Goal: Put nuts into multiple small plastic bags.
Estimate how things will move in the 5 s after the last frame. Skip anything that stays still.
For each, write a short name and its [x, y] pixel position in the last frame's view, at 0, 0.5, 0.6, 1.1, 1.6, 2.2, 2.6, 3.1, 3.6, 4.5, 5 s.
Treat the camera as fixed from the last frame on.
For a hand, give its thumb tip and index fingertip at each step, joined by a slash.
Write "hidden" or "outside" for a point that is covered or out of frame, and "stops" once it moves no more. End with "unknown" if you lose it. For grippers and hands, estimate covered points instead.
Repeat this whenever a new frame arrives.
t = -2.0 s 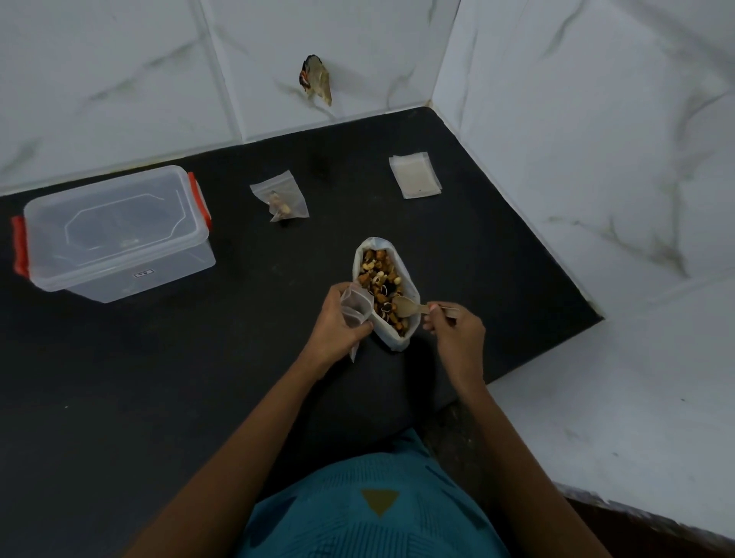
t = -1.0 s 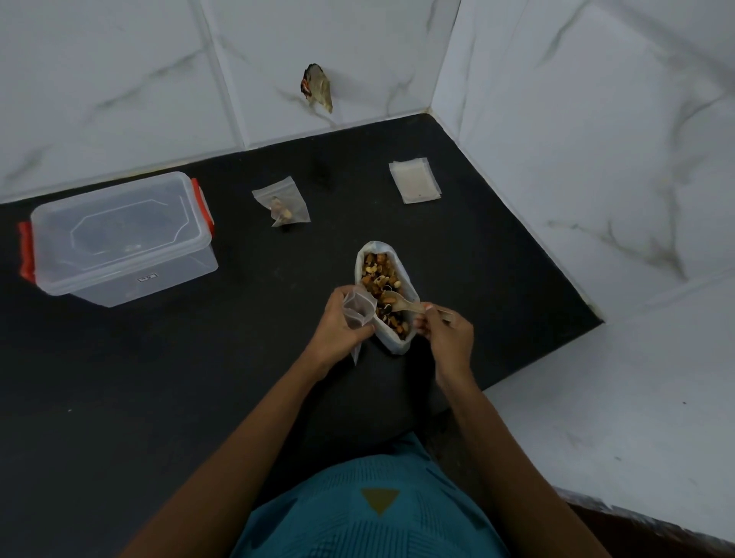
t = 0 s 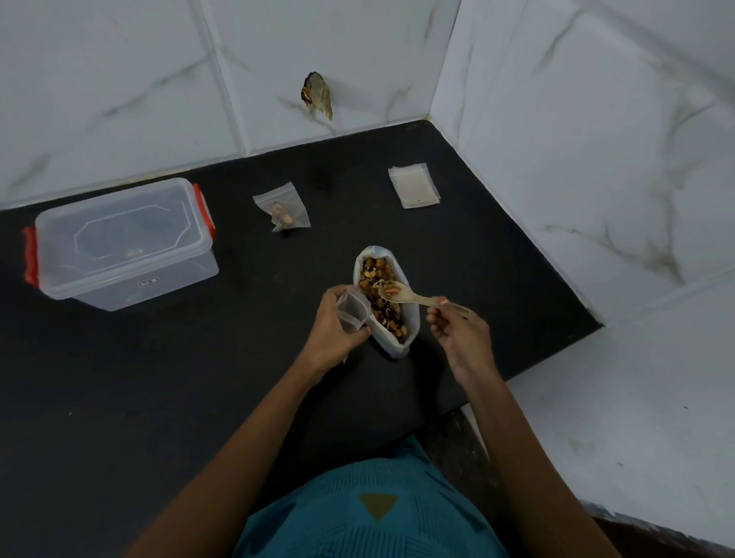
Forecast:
wooden spoon: [418, 299] [396, 292] [389, 296] [388, 291] [416, 310] [409, 315] [411, 317] stops
small clear zip bag: [353, 314] [356, 300] [356, 299] [354, 299] [347, 303] [351, 305] [353, 296] [353, 298] [365, 285] [367, 290] [366, 282]
left hand: [370, 326]/[354, 287] [374, 315]/[355, 275] [373, 314]/[354, 274] [371, 311]/[352, 274] [366, 315]/[346, 278] [370, 318]/[351, 279] [382, 314]/[359, 272] [343, 287]/[344, 269] [343, 254]/[346, 250] [357, 261]/[353, 238] [355, 254]/[358, 246]
right hand: [438, 301]/[431, 297] [414, 288]/[405, 285] [398, 297]/[393, 287] [403, 293]/[397, 283] [428, 311]/[426, 305] [414, 316]/[422, 304] [349, 308]/[351, 291] [379, 282]/[375, 277] [372, 266]/[378, 228] [381, 258]/[385, 234] [372, 257]/[380, 235]

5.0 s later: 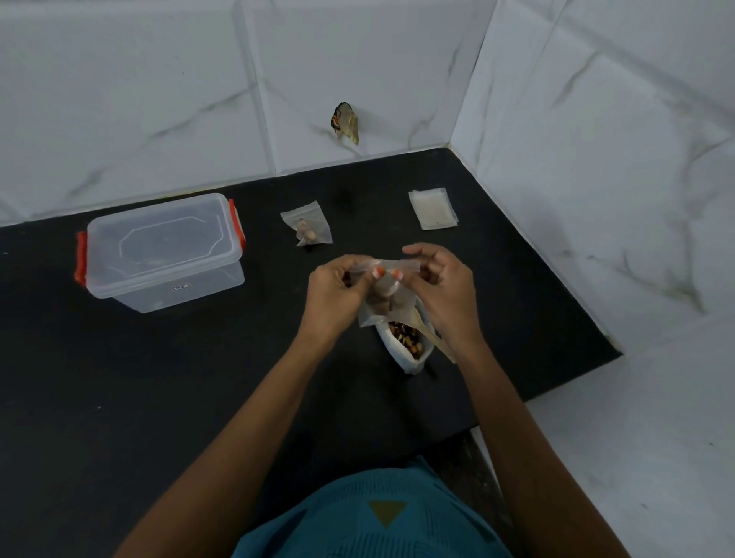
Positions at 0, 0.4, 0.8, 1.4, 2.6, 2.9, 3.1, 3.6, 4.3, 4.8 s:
left hand: [376, 268]/[379, 260] [379, 277]/[383, 259] [391, 274]/[391, 268] [370, 269]/[375, 259] [375, 262]/[385, 259] [386, 274]/[394, 263] [378, 270]/[386, 263] [387, 272]/[391, 264] [388, 268]/[389, 264] [383, 277]/[386, 266]
right hand: [393, 271]/[402, 251] [397, 272]/[405, 274] [398, 268]/[395, 267] [409, 269]/[401, 265] [397, 272]/[396, 261] [393, 275]/[391, 266] [394, 277]/[394, 262] [395, 278]/[393, 267] [398, 271]/[395, 266] [407, 272]/[400, 266]

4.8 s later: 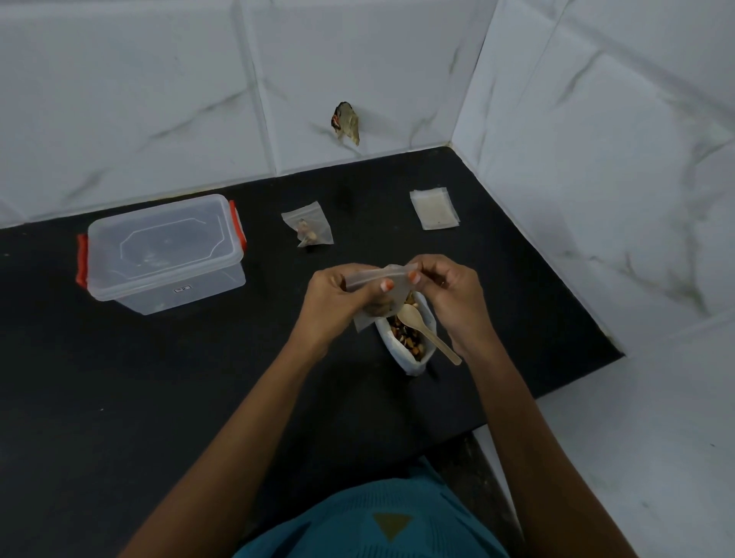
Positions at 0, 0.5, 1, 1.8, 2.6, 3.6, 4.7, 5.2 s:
small clear zip bag: [379, 296] [373, 272] [379, 214] [368, 211] stops
small clear zip bag: hidden hidden hidden hidden [433, 210] [413, 249] [355, 338] [348, 331]
left hand: [386, 280]/[388, 269] [357, 252]/[363, 244] [372, 221]/[358, 211] [365, 211]/[360, 205] [420, 202]/[411, 199] [396, 221]/[400, 225] [353, 322]/[356, 318] [340, 312]/[339, 308]
right hand: [409, 274]/[402, 269] [387, 266]/[396, 227] [394, 207]/[398, 194] [392, 203]/[391, 198] [441, 211]/[448, 202] [428, 228]/[427, 218] [361, 322]/[361, 322] [357, 310]/[355, 296]

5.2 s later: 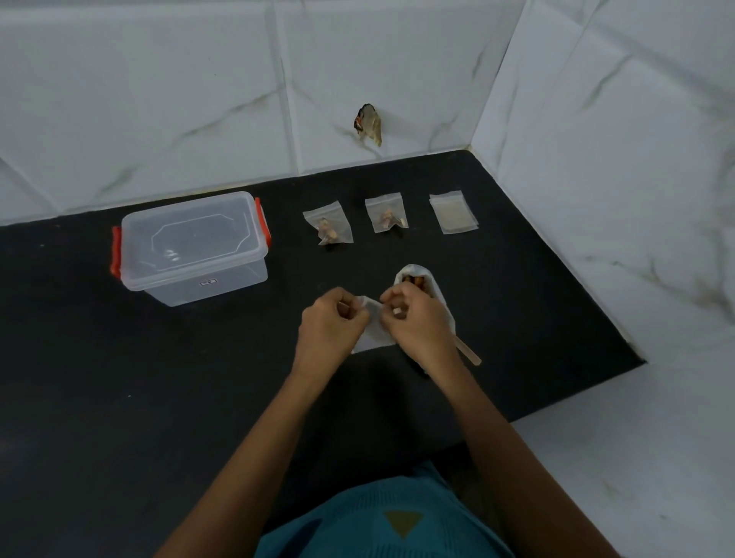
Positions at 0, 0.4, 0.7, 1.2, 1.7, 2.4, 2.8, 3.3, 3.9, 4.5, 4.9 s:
wooden spoon: [462, 345] [462, 345] [462, 345] [462, 345] [444, 331] [462, 317] [450, 329] [456, 328] [461, 327] [472, 318] [450, 303]
small clear zip bag: [371, 327] [373, 311] [374, 314] [373, 319] [372, 323] [390, 333] [391, 346] [394, 348] [394, 345] [390, 331] [401, 318]
left hand: [364, 308]/[364, 304] [367, 308]/[365, 284] [397, 349]/[387, 274] [395, 334]/[381, 292] [394, 337]/[384, 297] [407, 343]/[402, 312] [412, 354]/[409, 327] [414, 355]/[412, 329] [414, 354]/[412, 324] [411, 344]/[400, 307] [421, 333]/[399, 291]
right hand: [380, 307]/[378, 293] [385, 314]/[382, 296] [378, 320]/[377, 302] [371, 331]/[379, 299] [449, 332]/[457, 321] [476, 310]/[469, 306] [460, 331]/[454, 321] [479, 322]/[467, 323] [482, 323]/[472, 323] [500, 316]/[491, 313] [476, 297]/[464, 295]

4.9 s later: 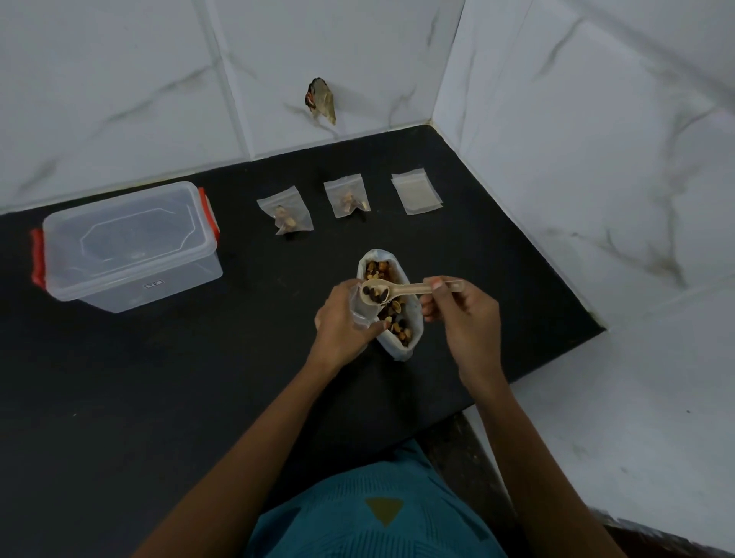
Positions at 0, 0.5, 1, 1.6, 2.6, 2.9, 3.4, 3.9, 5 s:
wooden spoon: [411, 289] [379, 300] [435, 294] [431, 319] [442, 315] [440, 307] [385, 310] [385, 303] [408, 284]
small clear zip bag: [365, 307] [359, 303] [353, 311] [365, 339] [360, 331] [364, 322] [368, 307] [363, 305] [356, 311]
left hand: [386, 321]/[362, 279] [384, 310]/[360, 278] [376, 319]/[359, 288] [384, 341]/[375, 315] [378, 343]/[366, 305] [383, 336]/[365, 293] [390, 317]/[368, 281] [388, 313]/[366, 279] [375, 316]/[360, 288]
right hand: [436, 282]/[423, 281] [384, 310]/[382, 295] [454, 292]/[447, 283] [450, 312]/[439, 313] [468, 312]/[456, 311] [470, 303]/[458, 300] [391, 315]/[387, 302] [398, 312]/[395, 296] [418, 288]/[411, 279]

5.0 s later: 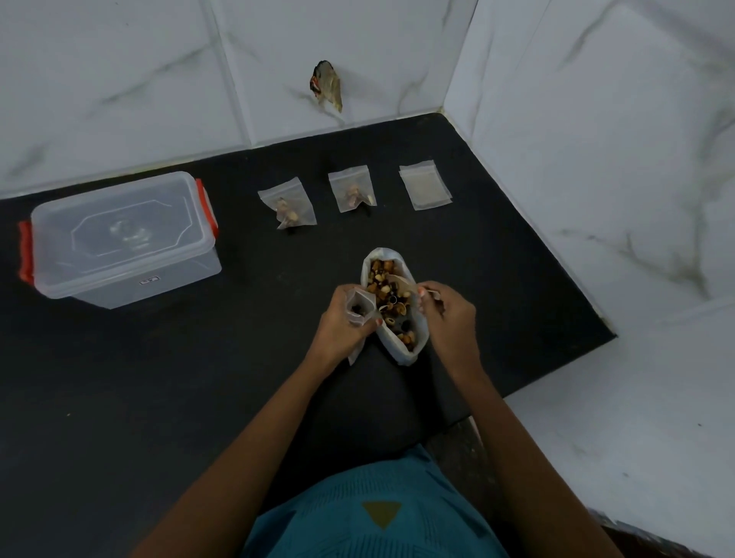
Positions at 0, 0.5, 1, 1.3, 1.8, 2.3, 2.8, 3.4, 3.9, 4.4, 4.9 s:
wooden spoon: [415, 289] [410, 280] [415, 284] [408, 279] [427, 285] [411, 287] [390, 305] [395, 309] [442, 276] [419, 321] hidden
small clear zip bag: [359, 313] [362, 312] [362, 312] [363, 314] [358, 313] [370, 293] [370, 297] [373, 304] [361, 301] [363, 301] [369, 296]
left hand: [379, 318]/[364, 289] [381, 318]/[367, 288] [381, 317]/[370, 288] [382, 319]/[372, 289] [378, 322]/[369, 289] [391, 308]/[371, 268] [395, 307]/[375, 272] [404, 319]/[379, 265] [390, 313]/[366, 263] [390, 315]/[368, 265] [402, 315]/[374, 257]
right hand: [425, 291]/[418, 281] [428, 277]/[417, 278] [435, 284]/[428, 284] [426, 277]/[416, 279] [450, 286]/[443, 282] [434, 282]/[423, 277] [402, 313]/[395, 296] [410, 305]/[400, 293] [469, 275]/[459, 266] [426, 320]/[428, 323] [367, 314]/[368, 289]

